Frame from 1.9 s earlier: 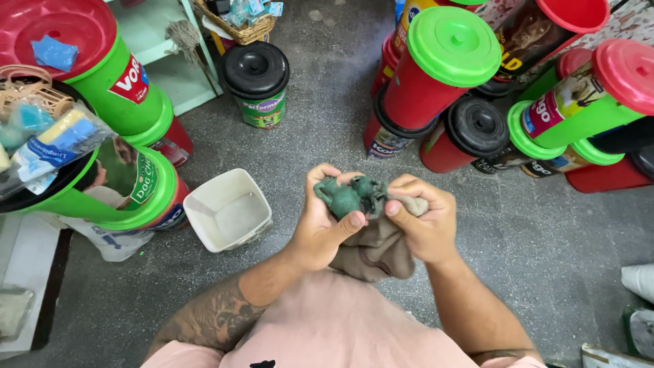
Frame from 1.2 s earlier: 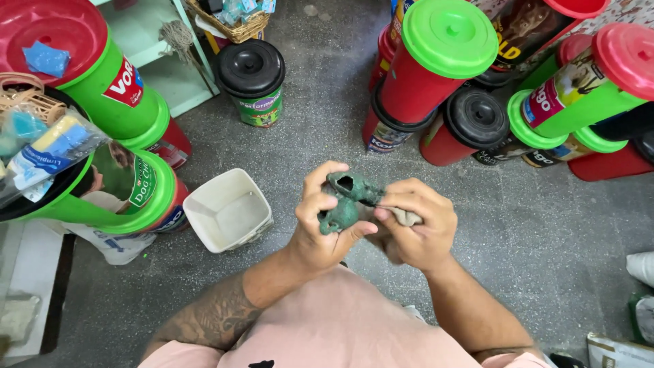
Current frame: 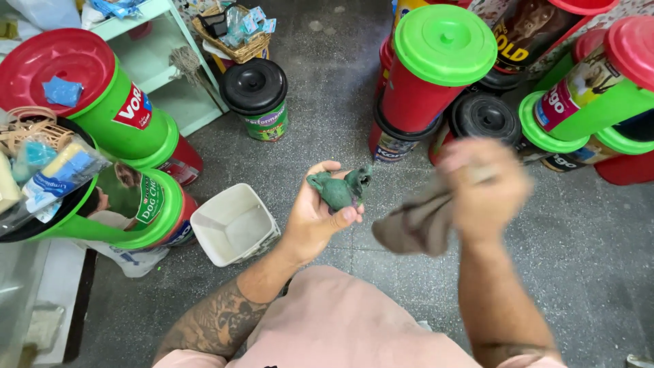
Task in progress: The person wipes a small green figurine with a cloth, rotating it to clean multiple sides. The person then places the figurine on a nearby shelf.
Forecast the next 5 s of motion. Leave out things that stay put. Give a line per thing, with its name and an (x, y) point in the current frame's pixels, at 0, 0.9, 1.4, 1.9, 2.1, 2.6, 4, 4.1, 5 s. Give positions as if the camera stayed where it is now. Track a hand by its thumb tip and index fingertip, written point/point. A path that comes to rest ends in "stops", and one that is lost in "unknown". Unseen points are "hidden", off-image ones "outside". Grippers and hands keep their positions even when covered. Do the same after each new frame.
small green figurine: (339, 189) (347, 126) (305, 53) (285, 27) (294, 22) (321, 32) (338, 24) (337, 23) (333, 0)
beige cloth: (421, 220) (372, 124) (321, 71) (328, 40) (341, 27) (379, 44) outside outside (385, 7)
left hand: (354, 212)/(338, 171) (345, 133)/(339, 114) (302, 55)/(306, 34) (271, 28)/(280, 13) (279, 22)/(289, 9) (333, 43)/(308, 22) (364, 37)/(339, 5) (362, 37)/(335, 6) outside
right hand: (448, 143)/(449, 162) (373, 117)/(369, 107) (327, 43)/(328, 41) (335, 3)/outside outside (393, 3)/outside outside outside outside

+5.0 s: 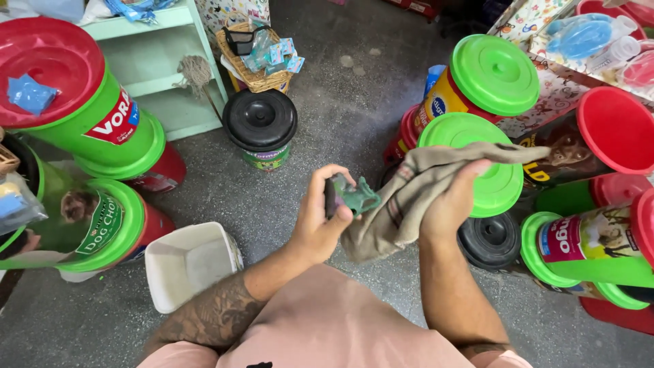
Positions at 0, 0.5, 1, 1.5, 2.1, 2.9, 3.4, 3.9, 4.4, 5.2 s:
small green figurine: (350, 197) (350, 227) (342, 205) (338, 205) (338, 216) (359, 228) (373, 242) (363, 233) (371, 236) (361, 240)
beige cloth: (414, 194) (394, 259) (408, 196) (399, 228) (399, 242) (405, 251) (411, 275) (399, 239) (377, 276) (408, 230)
left hand: (345, 210)/(346, 175) (348, 190)/(367, 207) (352, 227)/(330, 179) (368, 237)/(322, 173) (374, 232)/(322, 211) (368, 218)/(363, 215) (361, 235)/(376, 233) (347, 238)/(365, 237) (354, 232)/(376, 234) (343, 252)/(367, 251)
right hand: (479, 155)/(452, 151) (375, 237)/(370, 223) (422, 174)/(447, 142) (379, 216)/(396, 211) (369, 232)/(377, 219) (377, 239)/(382, 226) (388, 262)/(388, 250) (382, 239)/(379, 235) (382, 250)/(388, 248) (409, 201)/(413, 205)

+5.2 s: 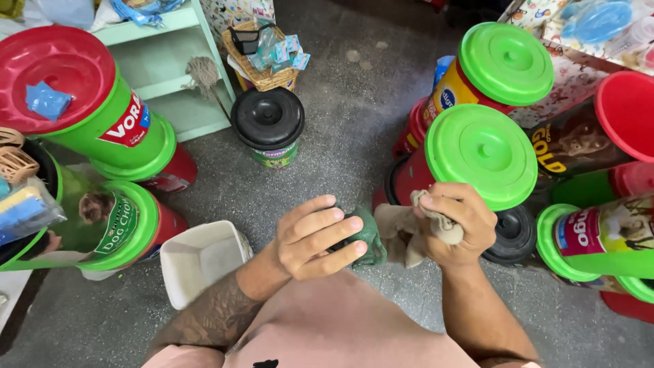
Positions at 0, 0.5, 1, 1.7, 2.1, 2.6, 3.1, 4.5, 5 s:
small green figurine: (366, 236) (384, 229) (349, 185) (338, 186) (333, 185) (329, 183) (324, 192) (347, 210) (341, 219)
beige cloth: (414, 225) (415, 217) (394, 236) (356, 205) (322, 215) (330, 206) (338, 206) (458, 210) (382, 236)
left hand: (347, 248)/(371, 248) (387, 235)/(389, 210) (343, 191)/(348, 173) (325, 174)/(343, 169) (318, 173)/(329, 186) (316, 172)/(322, 192) (316, 174)/(321, 192) (329, 183)/(351, 199) (338, 194)/(349, 206)
right hand: (415, 196)/(419, 200) (409, 243)/(391, 205) (430, 145)/(410, 166) (360, 187)/(366, 180) (344, 217)/(340, 197) (354, 208)/(351, 194) (357, 196)/(349, 183) (460, 185)/(444, 179) (384, 203)/(395, 191)

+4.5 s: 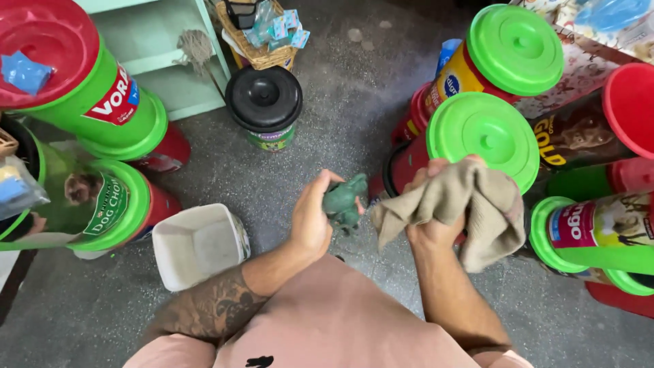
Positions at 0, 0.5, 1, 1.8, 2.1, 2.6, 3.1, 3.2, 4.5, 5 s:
small green figurine: (344, 201) (339, 210) (334, 188) (349, 184) (325, 172) (334, 188) (338, 184) (339, 183) (333, 181) (339, 189)
beige cloth: (460, 204) (380, 228) (388, 195) (366, 198) (402, 173) (368, 179) (352, 203) (351, 207) (364, 184) (377, 196)
left hand: (327, 172)/(349, 190) (336, 184)/(348, 197) (317, 162)/(335, 177) (376, 195)/(354, 171) (309, 148)/(325, 152) (320, 163)/(330, 178) (323, 165)/(337, 183) (320, 165)/(336, 181) (314, 175)/(332, 142) (312, 165)/(329, 165)
right hand: (464, 178)/(447, 172) (384, 194)/(395, 182) (393, 177)/(397, 150) (381, 211)/(374, 145) (448, 166)/(439, 148) (372, 184)/(356, 180) (355, 216)/(338, 198) (353, 221)/(333, 203) (362, 185)/(353, 174) (379, 213)/(384, 160)

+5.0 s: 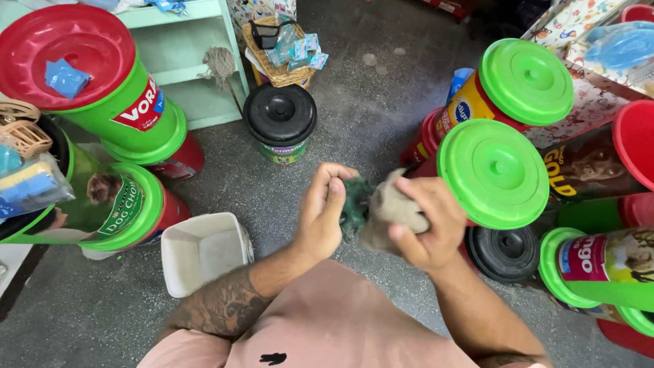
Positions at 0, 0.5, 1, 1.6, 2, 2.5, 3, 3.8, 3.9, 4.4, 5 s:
small green figurine: (355, 203) (357, 208) (362, 220) (358, 227) (387, 237) (368, 209) (381, 223) (399, 203) (393, 197) (299, 123) (209, 90)
beige cloth: (391, 213) (382, 218) (392, 229) (384, 244) (428, 238) (431, 226) (431, 247) (437, 217) (430, 202) (327, 118) (269, 55)
left hand: (331, 180)/(346, 181) (348, 209)/(360, 199) (340, 192)/(359, 197) (365, 248)/(372, 213) (408, 278)/(388, 203) (362, 223)/(372, 182) (385, 230)/(382, 194) (392, 198)/(399, 179) (394, 191)/(397, 172) (309, 121)/(303, 103) (187, 75)/(212, 75)
right hand: (392, 228)/(399, 179) (360, 232)/(364, 191) (424, 177)/(390, 159) (366, 267)/(368, 213) (446, 277)/(410, 226) (474, 224)/(452, 186) (432, 243)/(428, 213) (421, 209)/(417, 200) (412, 191)/(413, 185) (307, 110)/(307, 99) (265, 24)/outside

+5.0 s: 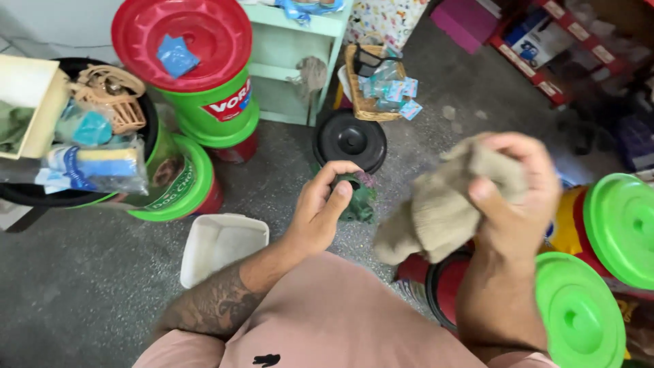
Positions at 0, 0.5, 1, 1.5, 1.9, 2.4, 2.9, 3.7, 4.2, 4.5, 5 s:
small green figurine: (357, 198) (361, 207) (402, 187) (439, 197) (440, 191) (438, 187) (462, 192) (452, 204) (435, 183) (449, 197) (464, 210)
beige cloth: (450, 204) (399, 200) (447, 199) (462, 204) (466, 196) (484, 194) (489, 200) (511, 197) (522, 191) (510, 200) (514, 225)
left hand: (347, 183)/(360, 174) (361, 189)/(368, 176) (380, 166)/(408, 166) (455, 210)/(437, 178) (457, 201)/(439, 173) (423, 174)/(434, 167) (471, 207)/(457, 172) (481, 236)/(446, 177) (440, 192)/(433, 165) (455, 201)/(452, 166) (459, 208)/(457, 187)
right hand: (473, 186)/(491, 145) (377, 226)/(369, 179) (425, 207)/(430, 178) (442, 197)/(448, 195) (447, 195)/(451, 190) (460, 190)/(469, 183) (465, 193)/(470, 188) (485, 184)/(494, 178) (510, 170)/(517, 162) (481, 197)/(487, 182) (492, 217)/(482, 199)

